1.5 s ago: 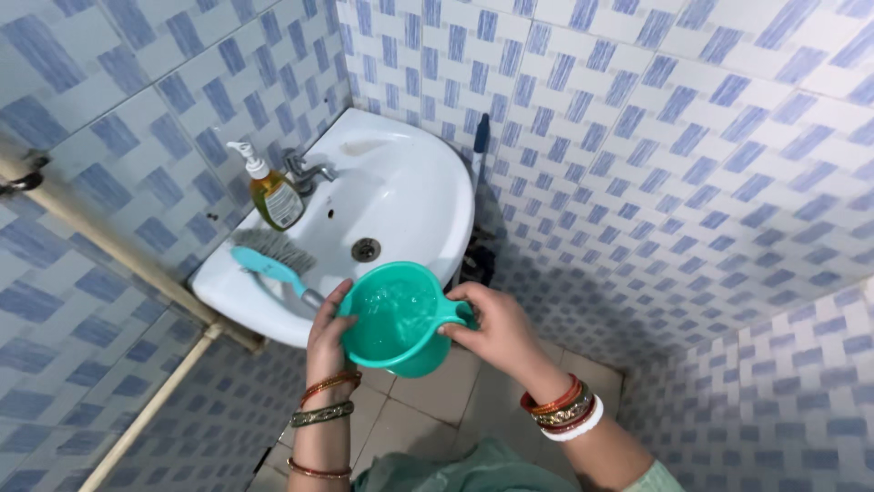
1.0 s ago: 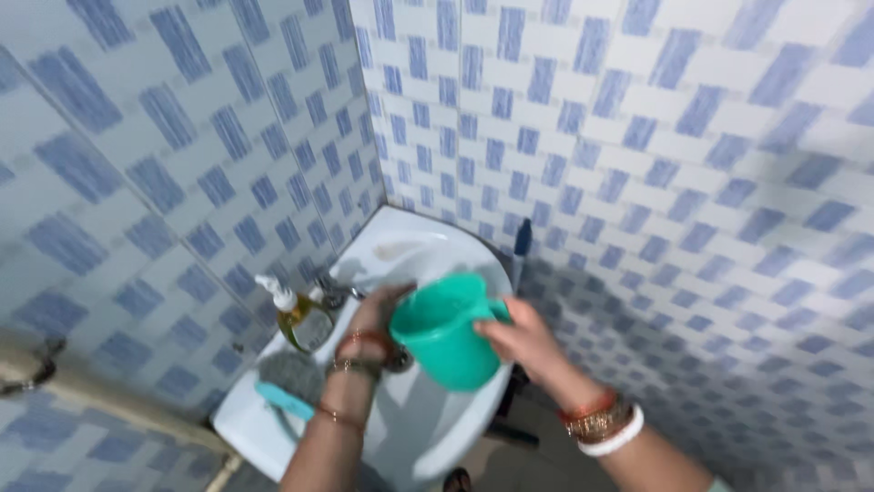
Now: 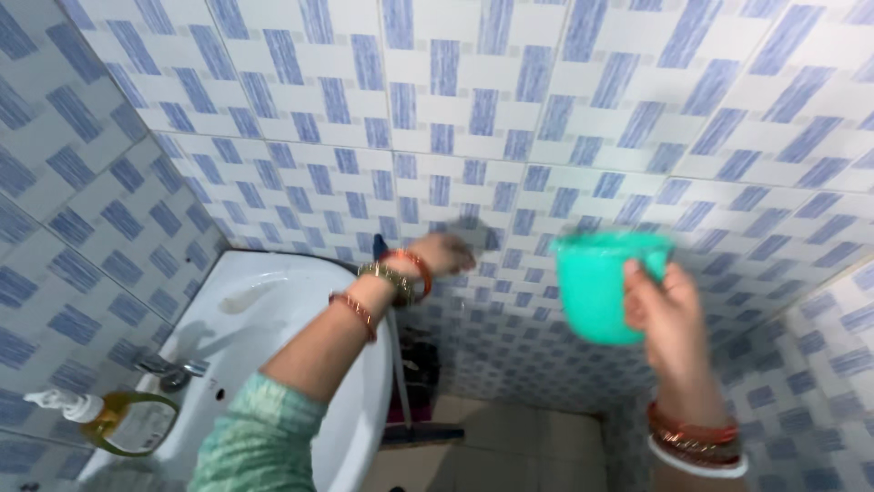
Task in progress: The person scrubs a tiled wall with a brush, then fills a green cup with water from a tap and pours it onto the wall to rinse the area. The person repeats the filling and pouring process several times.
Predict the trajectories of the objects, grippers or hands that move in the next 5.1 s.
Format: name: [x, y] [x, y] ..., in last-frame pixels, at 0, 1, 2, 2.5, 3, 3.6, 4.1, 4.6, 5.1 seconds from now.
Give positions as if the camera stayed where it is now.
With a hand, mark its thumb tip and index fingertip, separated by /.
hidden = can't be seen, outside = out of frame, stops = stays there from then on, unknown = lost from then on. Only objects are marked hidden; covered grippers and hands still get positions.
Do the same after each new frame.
green plastic cup: [608, 286] [427, 333] [613, 327] [530, 349] [705, 242] [614, 372] outside outside outside
left hand: [475, 260]/[473, 262] [413, 347]/[370, 331] [475, 313]/[458, 283] [482, 329]/[473, 307] [489, 329]/[480, 319] [489, 401]/[484, 388] outside outside outside
right hand: [633, 265]/[635, 277] [422, 304]/[437, 306] [639, 307]/[646, 321] [529, 315]/[537, 309] [740, 210]/[740, 224] [635, 345]/[641, 363] [524, 466]/outside outside outside

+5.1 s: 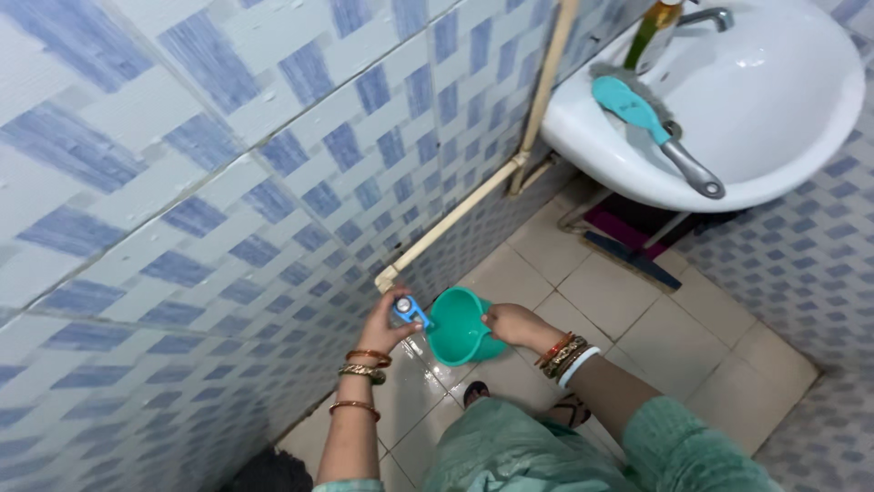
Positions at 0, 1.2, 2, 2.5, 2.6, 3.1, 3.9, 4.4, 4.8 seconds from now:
green plastic cup: [463, 327] [444, 322] [438, 322] [440, 322] [441, 322] [443, 324] [440, 307] [443, 317] [445, 315]
left hand: [420, 329]/[408, 293] [436, 311]/[402, 291] [420, 309]/[406, 283] [428, 308]/[405, 287] [427, 307]/[405, 287] [419, 304]/[406, 285] [428, 297]/[407, 287] [422, 298]/[404, 284] [421, 300]/[405, 286]
right hand: [482, 317]/[492, 328] [465, 314]/[475, 326] [464, 322]/[473, 333] [462, 321]/[472, 332] [462, 321]/[471, 333] [455, 309]/[469, 314] [468, 309]/[470, 316] [458, 324]/[478, 311] [460, 324]/[479, 311]

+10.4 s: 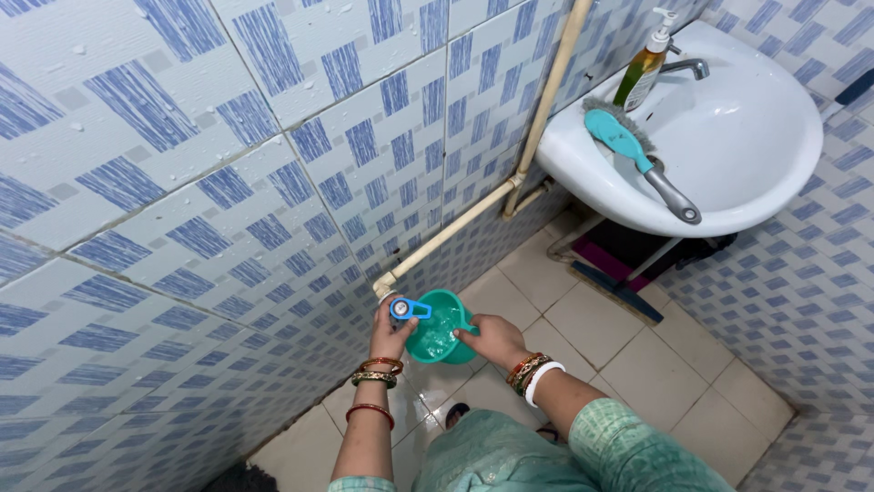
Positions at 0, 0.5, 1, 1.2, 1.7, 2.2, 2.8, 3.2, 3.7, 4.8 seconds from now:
green plastic cup: [438, 328] [436, 328] [439, 329] [440, 330] [438, 336] [436, 339] [443, 338] [499, 326] [674, 342] outside
blue tap handle: [410, 309] [411, 309] [412, 311] [412, 310] [412, 308] [409, 309] [406, 314] [447, 311] stops
left hand: [417, 321]/[400, 297] [416, 320]/[398, 296] [418, 320]/[400, 299] [420, 316]/[400, 298] [415, 310]/[398, 298] [412, 310]/[392, 296] [402, 322]/[402, 296] [424, 292]/[412, 271] [636, 312]/[638, 292] [824, 207]/[818, 209]
right hand: [455, 333]/[474, 326] [452, 334]/[470, 328] [455, 334]/[471, 328] [454, 337]/[471, 329] [450, 341]/[466, 339] [448, 342]/[464, 342] [461, 338]/[472, 340] [527, 335]/[532, 342] [763, 353]/[752, 373] outside

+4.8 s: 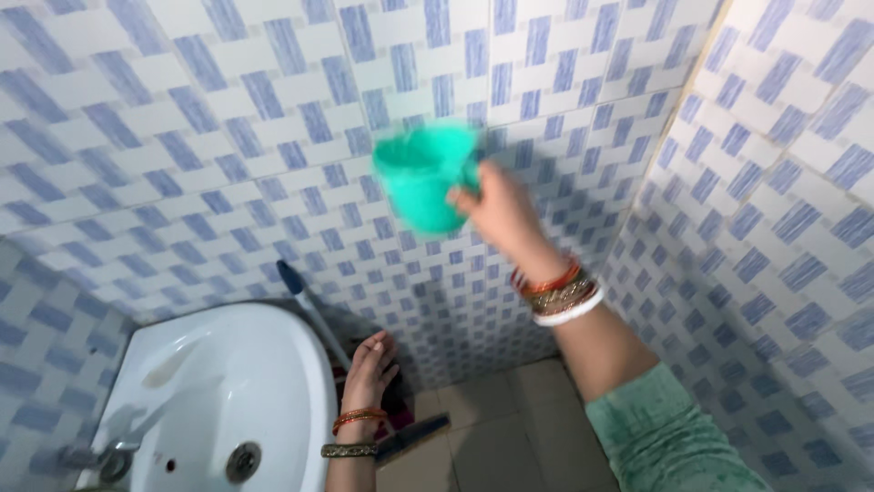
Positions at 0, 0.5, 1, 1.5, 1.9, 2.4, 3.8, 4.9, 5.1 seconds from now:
green plastic cup: [426, 176] [547, 214] [547, 296] [531, 377] [505, 290] [535, 392] outside outside outside
left hand: [377, 342]/[384, 332] [399, 350]/[407, 342] [409, 372]/[416, 363] [409, 387]/[415, 375] [413, 392]/[418, 379] [400, 438]/[406, 422] outside outside outside
right hand: [449, 195]/[460, 185] [560, 218]/[564, 220] [558, 300]/[562, 303] [533, 372]/[545, 372] [507, 280]/[525, 279] [541, 380]/[549, 382] outside outside outside

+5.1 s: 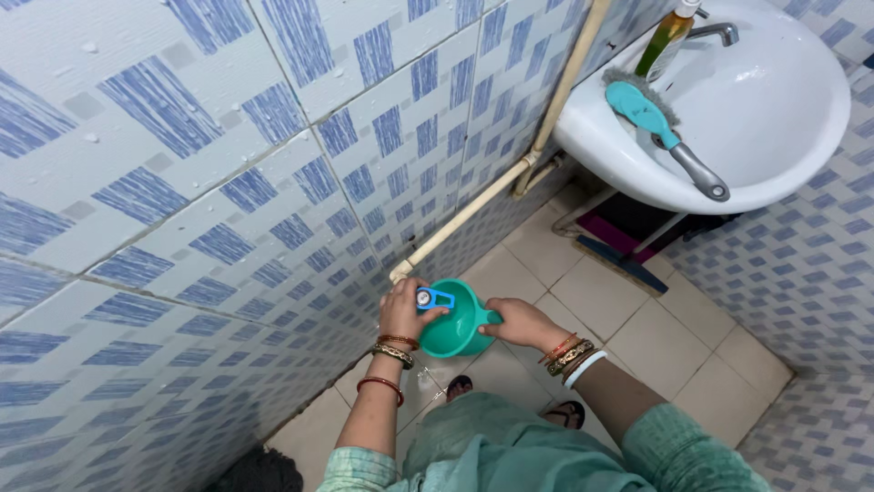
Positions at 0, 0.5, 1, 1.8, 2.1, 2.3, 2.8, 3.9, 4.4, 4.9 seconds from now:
green plastic cup: [453, 320] [456, 318] [458, 319] [458, 321] [457, 323] [455, 325] [456, 327] [558, 344] outside [795, 376]
left hand: [448, 313]/[424, 287] [450, 310]/[422, 286] [449, 310]/[422, 286] [452, 309]/[423, 289] [452, 308]/[423, 288] [453, 308]/[423, 288] [452, 308]/[426, 289] [438, 301]/[427, 296] [707, 330]/[695, 321] [713, 324]/[701, 317]
right hand: [482, 331]/[491, 315] [485, 330]/[494, 315] [489, 330]/[495, 313] [489, 333]/[496, 317] [487, 334]/[496, 319] [485, 337]/[492, 319] [482, 339]/[487, 316] [576, 367]/[582, 356] outside [816, 372]/[822, 379]

